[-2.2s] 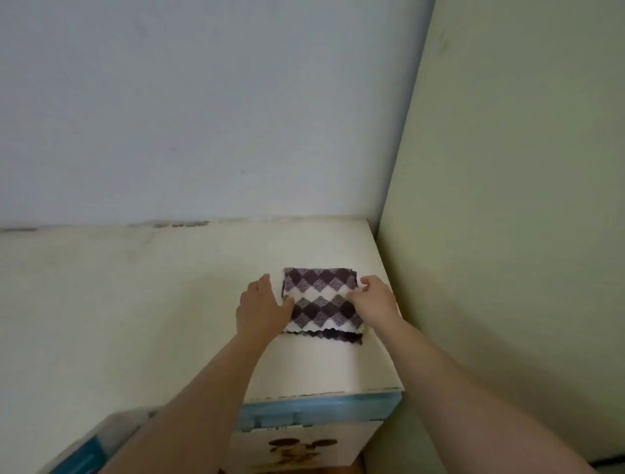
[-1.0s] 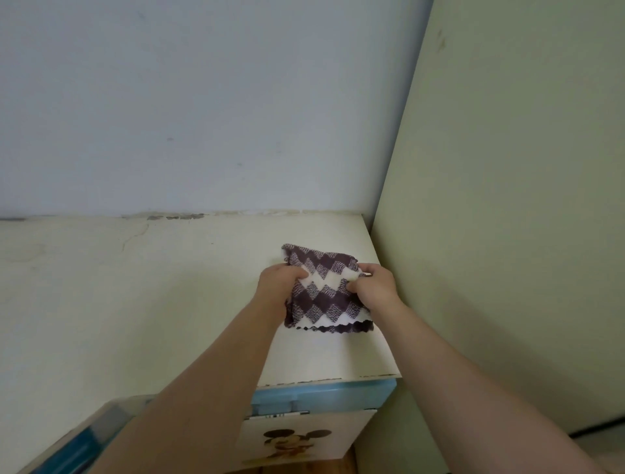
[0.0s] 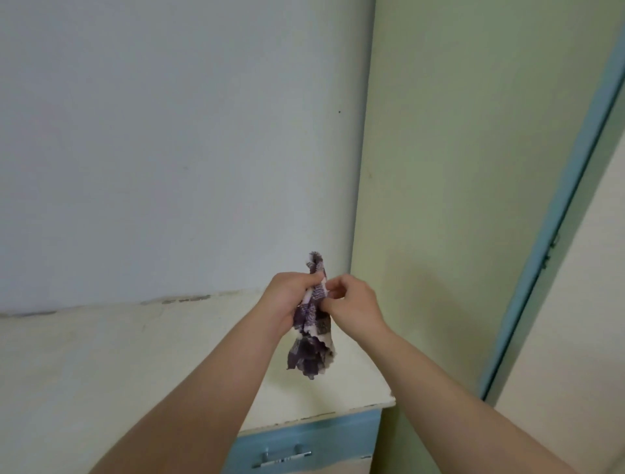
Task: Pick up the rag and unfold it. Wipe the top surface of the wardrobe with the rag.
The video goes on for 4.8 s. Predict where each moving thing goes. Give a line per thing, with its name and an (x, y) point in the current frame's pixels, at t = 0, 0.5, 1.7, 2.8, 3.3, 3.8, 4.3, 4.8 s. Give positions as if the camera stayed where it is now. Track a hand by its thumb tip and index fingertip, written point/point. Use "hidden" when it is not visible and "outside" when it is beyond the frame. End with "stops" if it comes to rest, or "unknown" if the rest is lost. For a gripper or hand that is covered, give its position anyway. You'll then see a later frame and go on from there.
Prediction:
purple and white checkered rag: (312, 318) (341, 321) outside outside outside outside outside outside
left hand: (324, 278)/(326, 285) (335, 293)/(351, 285) outside outside outside outside outside outside
right hand: (321, 300)/(322, 288) (356, 293)/(354, 296) outside outside outside outside outside outside

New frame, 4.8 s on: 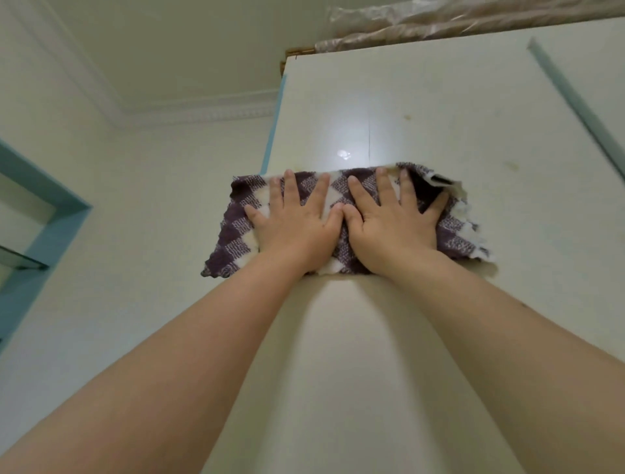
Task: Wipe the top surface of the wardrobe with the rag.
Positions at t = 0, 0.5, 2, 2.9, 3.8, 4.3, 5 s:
purple and white checkered rag: (347, 221) (341, 169) (480, 124) (356, 122) (402, 137) (444, 172) (488, 230)
left hand: (335, 201)/(324, 168) (334, 151)/(319, 127) (492, 111)/(453, 91) (351, 113)/(330, 93) (411, 129)/(377, 106) (455, 161)/(414, 132) (499, 222)/(447, 178)
right hand: (348, 200)/(351, 171) (347, 149)/(347, 127) (500, 107)/(502, 85) (367, 107)/(374, 89) (417, 121)/(421, 99) (459, 157)/(469, 128) (504, 219)/(512, 178)

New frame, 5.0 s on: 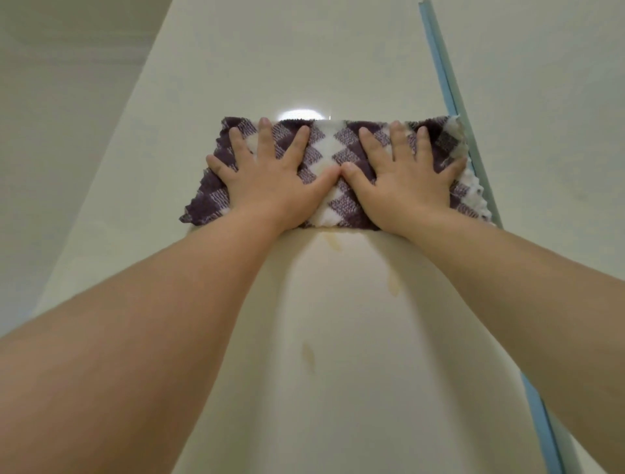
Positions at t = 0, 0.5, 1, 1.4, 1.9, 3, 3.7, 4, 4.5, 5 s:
purple and white checkered rag: (338, 174) (345, 215) (349, 283) (348, 304) (336, 164) (327, 87) (320, 179) (285, 224) (224, 291) (213, 192)
left hand: (339, 164)/(305, 121) (343, 205)/(307, 154) (347, 275)/(304, 207) (347, 299)/(302, 227) (335, 153)/(299, 113) (326, 78)/(298, 49) (315, 169)/(284, 124) (281, 212)/(248, 156) (210, 279)/(176, 210) (203, 181)/(175, 136)
right hand: (346, 161)/(364, 124) (354, 200)/(372, 157) (358, 273)/(379, 214) (359, 292)/(380, 228) (344, 148)/(359, 111) (332, 73)/(349, 47) (327, 165)/(348, 125) (291, 207)/(321, 161) (237, 278)/(275, 233) (216, 178)/(241, 136)

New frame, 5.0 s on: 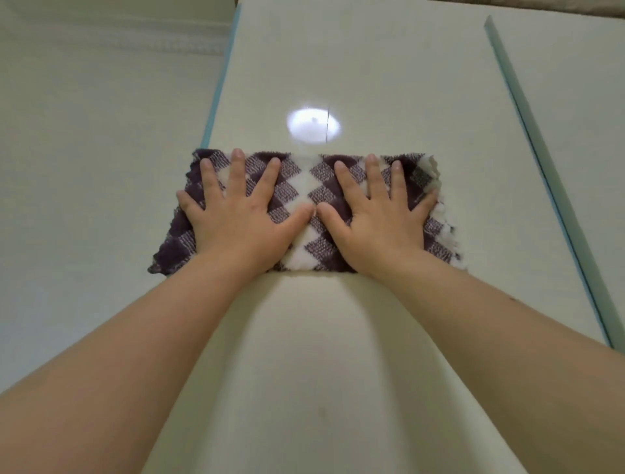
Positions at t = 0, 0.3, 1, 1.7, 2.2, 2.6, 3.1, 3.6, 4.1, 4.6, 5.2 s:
purple and white checkered rag: (312, 213) (308, 165) (314, 106) (308, 164) (303, 245) (295, 334) (282, 471) outside outside outside (371, 274)
left hand: (312, 204)/(274, 154) (306, 155)/(276, 111) (314, 96)/(288, 61) (304, 153)/(273, 109) (299, 235)/(268, 176) (293, 325)/(254, 253) outside/(236, 377) outside/(221, 470) outside outside/(250, 417) (382, 272)/(334, 213)
right hand: (321, 201)/(339, 158) (318, 155)/(337, 118) (323, 96)/(342, 70) (316, 153)/(336, 118) (313, 238)/(340, 193) (304, 333)/(338, 267) (299, 473)/(338, 390) outside outside outside/(356, 414) (391, 267)/(409, 214)

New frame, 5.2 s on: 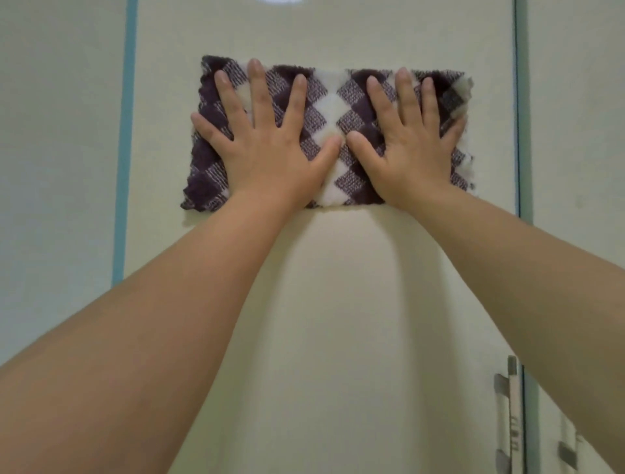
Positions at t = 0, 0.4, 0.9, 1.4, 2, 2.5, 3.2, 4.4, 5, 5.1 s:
purple and white checkered rag: (332, 138) (351, 105) (409, 121) (422, 176) (406, 285) (402, 316) (369, 374) outside (350, 402) (348, 382)
left hand: (341, 131)/(296, 66) (363, 98)/(320, 34) (424, 111)/(385, 49) (438, 167)/(403, 103) (414, 275)/(371, 220) (395, 310)/(360, 250) (361, 366)/(324, 303) outside/(323, 464) (350, 399)/(300, 338) (345, 376)/(294, 316)
right hand: (351, 130)/(375, 74) (375, 97)/(397, 43) (430, 115)/(454, 65) (446, 175)/(470, 128) (425, 281)/(456, 236) (415, 312)/(443, 262) (382, 365)/(403, 312) outside/(401, 462) (366, 394)/(379, 338) (362, 375)/(380, 319)

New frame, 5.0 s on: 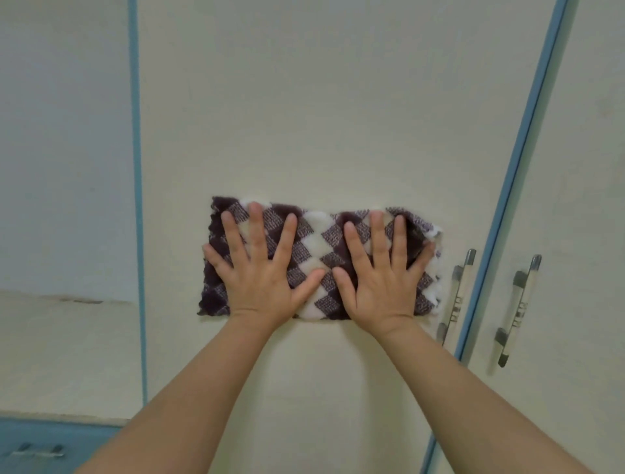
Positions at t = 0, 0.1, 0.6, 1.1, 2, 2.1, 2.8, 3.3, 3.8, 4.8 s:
purple and white checkered rag: (321, 264) (322, 248) (305, 257) (256, 312) (241, 390) (242, 397) (251, 314) (254, 307) (249, 375) (285, 364)
left hand: (322, 263)/(286, 208) (321, 245)/(282, 189) (307, 255)/(272, 200) (257, 311)/(214, 263) (242, 390)/(203, 343) (241, 395)/(203, 348) (252, 319)/(208, 269) (255, 312)/(213, 262) (250, 377)/(212, 332) (281, 363)/(242, 316)
right hand: (337, 263)/(354, 218) (336, 247)/(357, 201) (323, 257)/(346, 215) (271, 309)/(291, 268) (257, 390)/(269, 350) (257, 395)/(270, 356) (266, 313)/(278, 268) (268, 308)/(279, 265) (262, 372)/(271, 334) (299, 361)/(302, 323)

